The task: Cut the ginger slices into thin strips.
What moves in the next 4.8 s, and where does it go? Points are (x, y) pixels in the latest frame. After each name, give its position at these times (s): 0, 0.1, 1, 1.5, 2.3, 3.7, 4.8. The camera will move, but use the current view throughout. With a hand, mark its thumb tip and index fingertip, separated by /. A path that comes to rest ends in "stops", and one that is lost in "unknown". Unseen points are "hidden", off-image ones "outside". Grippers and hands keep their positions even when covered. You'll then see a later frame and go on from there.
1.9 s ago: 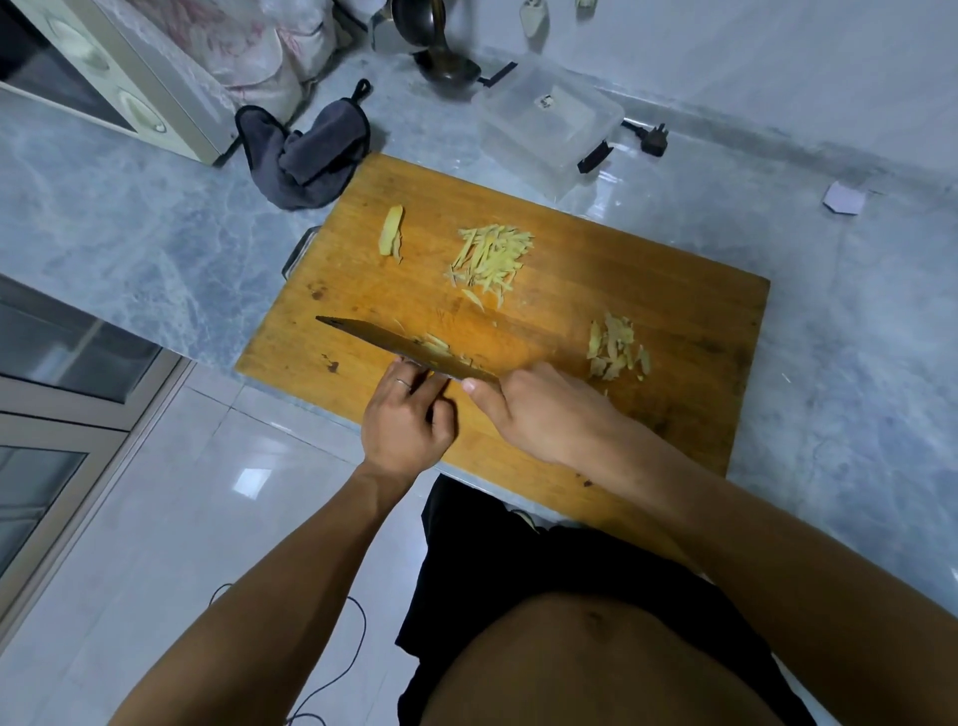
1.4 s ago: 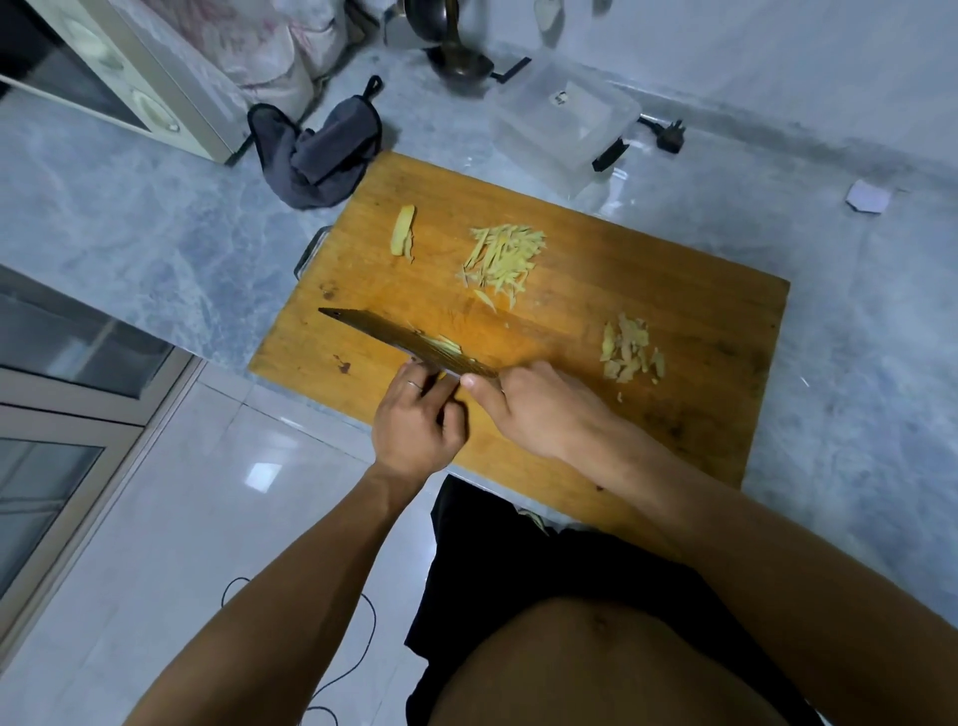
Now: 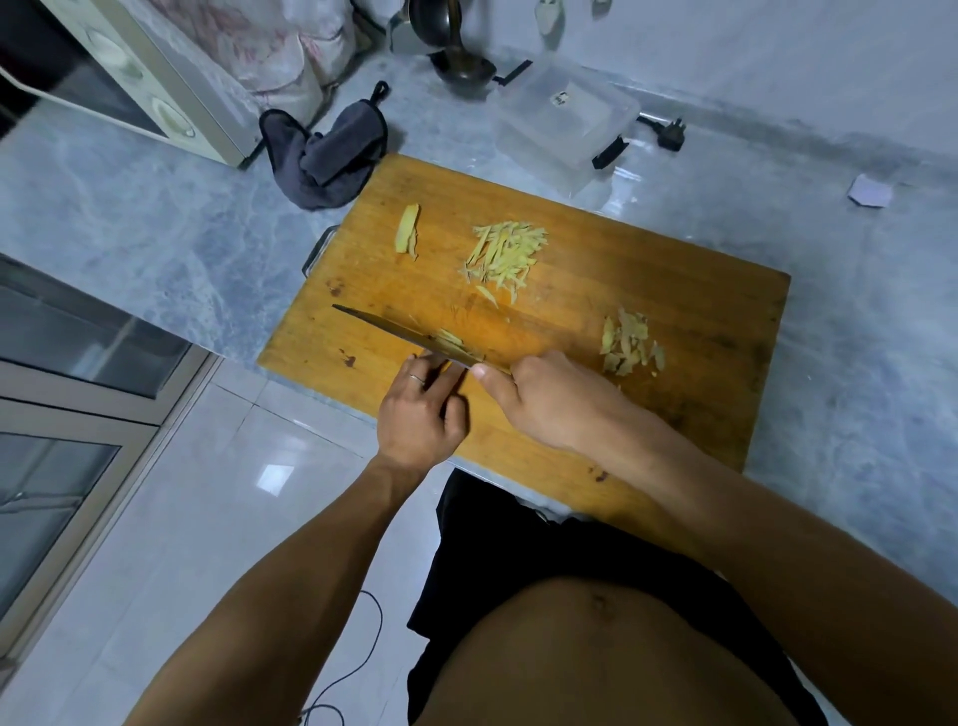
right hand: (475, 361)/(530, 410) (477, 360)/(532, 411) (461, 364)/(503, 402) (475, 361)/(532, 410) (460, 367)/(507, 406) stops

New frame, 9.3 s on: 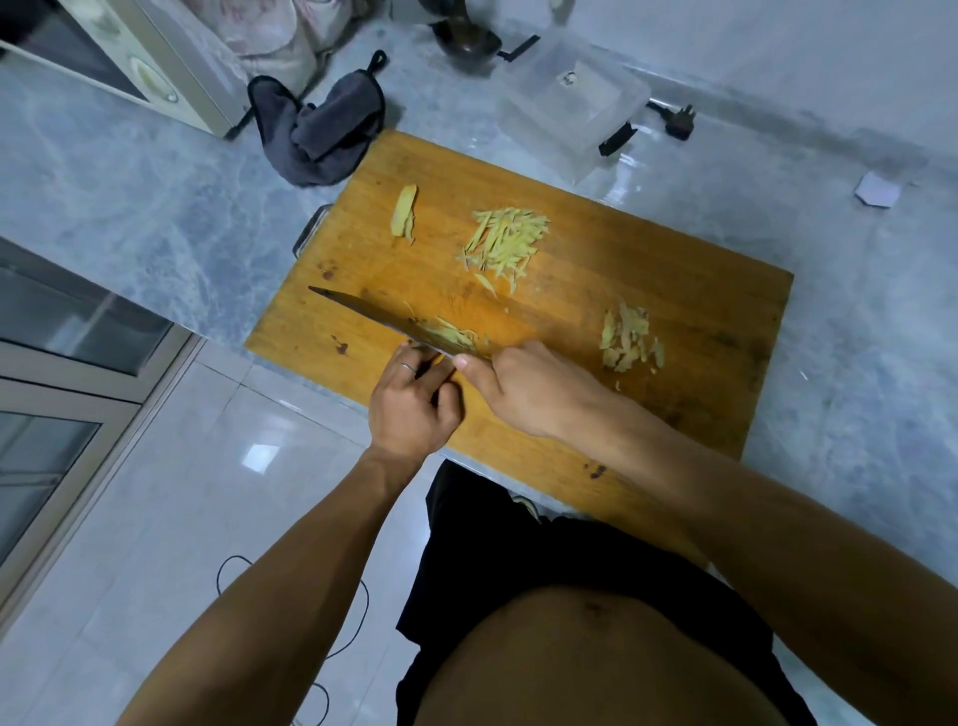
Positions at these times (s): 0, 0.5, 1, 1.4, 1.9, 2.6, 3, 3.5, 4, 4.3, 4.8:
kitchen knife with patterned blade: (419, 334) (418, 334) (418, 331) (417, 332) (417, 334) (418, 325) (432, 317) (451, 311) (489, 297) (492, 296) (501, 289)
left hand: (438, 373)/(451, 365) (437, 372)/(448, 364) (439, 373)/(451, 361) (436, 372)/(449, 362) (437, 373)/(447, 363) (443, 375)/(448, 357) (443, 383)/(449, 353) (438, 368)/(446, 347) (416, 320)/(436, 302) (440, 323)/(453, 326) (425, 305)/(458, 295)
right hand: (456, 351)/(506, 398) (457, 354)/(510, 400) (457, 349)/(510, 398) (458, 347)/(514, 398) (459, 352)/(513, 402) (452, 339)/(507, 389) (465, 313)/(518, 367) (490, 311)/(546, 359) (536, 312)/(560, 376) (538, 306)/(548, 373) (548, 302)/(558, 375)

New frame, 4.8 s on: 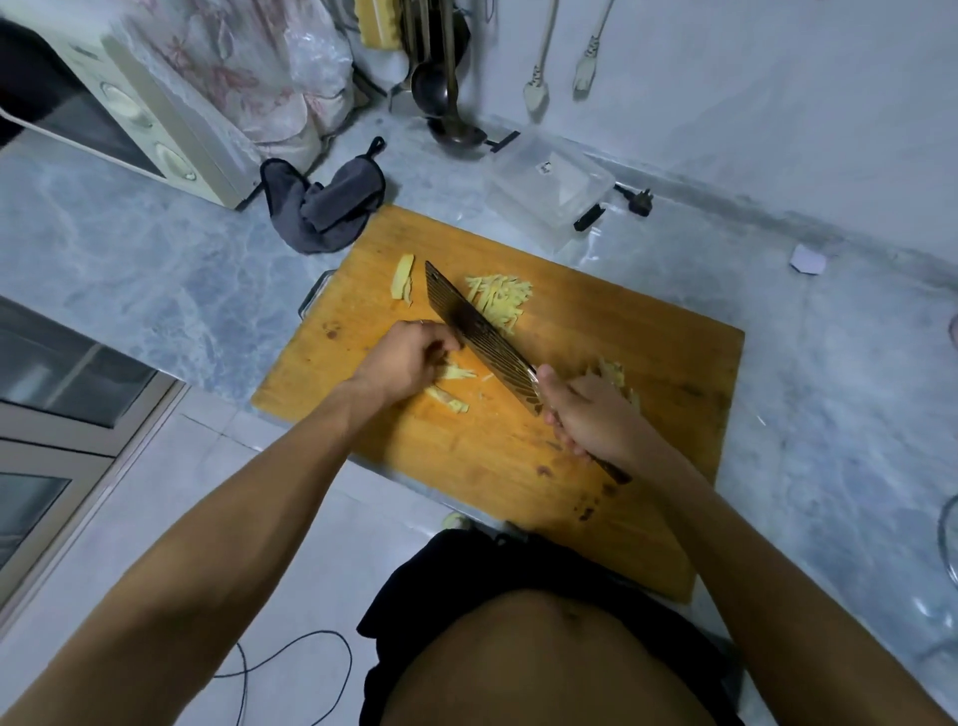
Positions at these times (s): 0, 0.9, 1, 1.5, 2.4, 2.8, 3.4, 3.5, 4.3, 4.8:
kitchen knife with patterned blade: (497, 352) (467, 377) (462, 382) (452, 377) (452, 372) (446, 386) (441, 393) (441, 392) (422, 381) (420, 375)
left hand: (424, 363)/(454, 353) (431, 422)/(437, 391) (430, 422)/(436, 395) (427, 425)/(434, 391) (433, 415)/(441, 394) (447, 430)/(451, 405) (450, 430)/(451, 408) stops
right hand: (538, 363)/(549, 427) (513, 387)/(556, 436) (509, 388)/(550, 439) (494, 384)/(533, 438) (490, 374)/(534, 423) (493, 392)/(545, 437) (489, 400)/(537, 452) (487, 398)/(532, 450) (468, 399)/(501, 442) (457, 388)/(495, 439)

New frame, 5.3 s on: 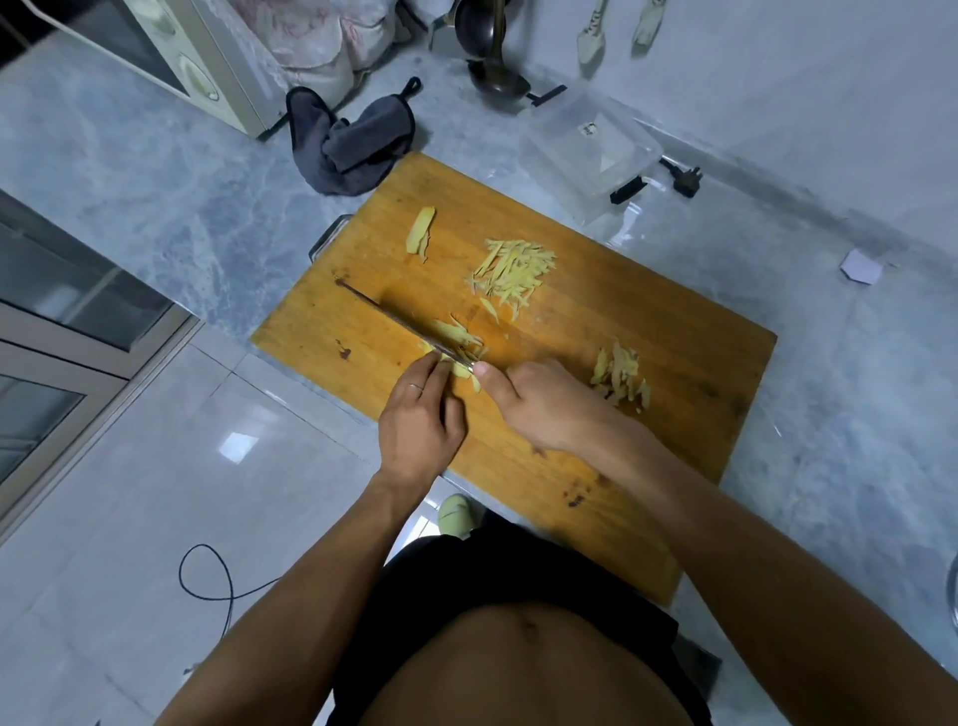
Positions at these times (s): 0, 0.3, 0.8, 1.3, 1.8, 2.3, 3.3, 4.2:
kitchen knife with patterned blade: (433, 340) (443, 341) (460, 342) (503, 336) (506, 332) (515, 329) (477, 343) (457, 355)
left hand: (445, 394)/(447, 367) (444, 390)/(449, 368) (445, 382)/(448, 374) (443, 379)/(451, 359) (453, 351)/(471, 339) (463, 325)/(468, 322) (432, 373)/(441, 359) (443, 382)/(443, 367)
right hand: (475, 355)/(520, 420) (490, 355)/(536, 410) (507, 360)/(547, 426) (547, 353)/(553, 421) (547, 349)/(551, 417) (558, 351)/(559, 421) (522, 361)/(548, 429) (505, 377)/(549, 431)

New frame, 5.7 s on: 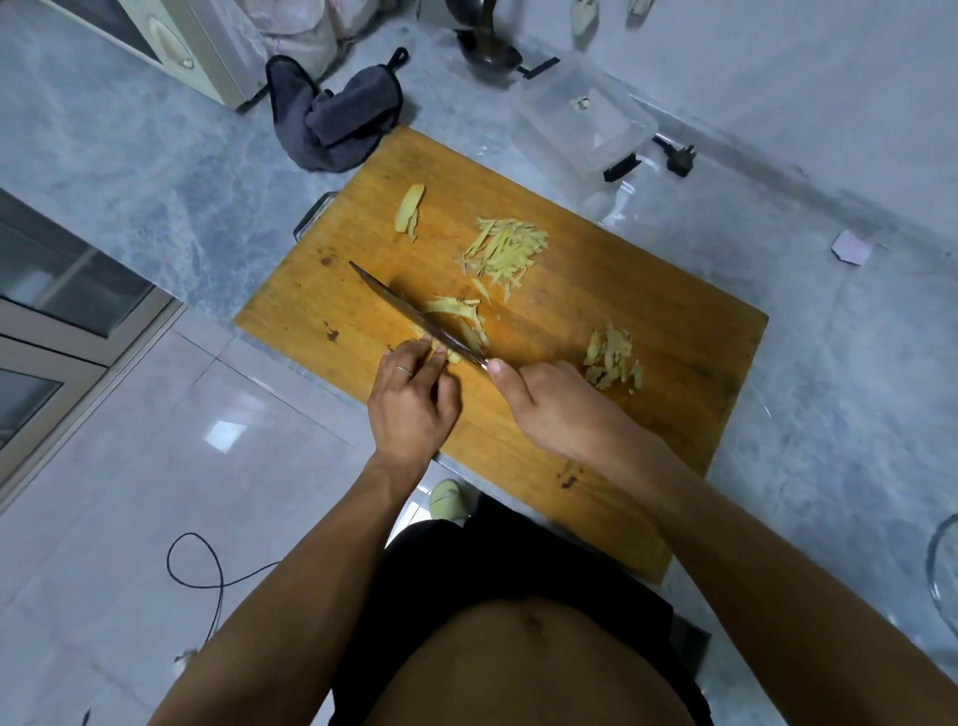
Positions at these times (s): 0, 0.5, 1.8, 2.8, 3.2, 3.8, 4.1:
kitchen knife with patterned blade: (442, 334) (430, 327) (439, 325) (448, 325) (440, 328) (432, 327) (418, 321)
right hand: (493, 353)/(518, 417) (481, 349)/(503, 405) (485, 343)/(515, 408) (498, 339)/(536, 399) (494, 343)/(536, 403) (482, 340)/(527, 401) (467, 343)/(503, 398)

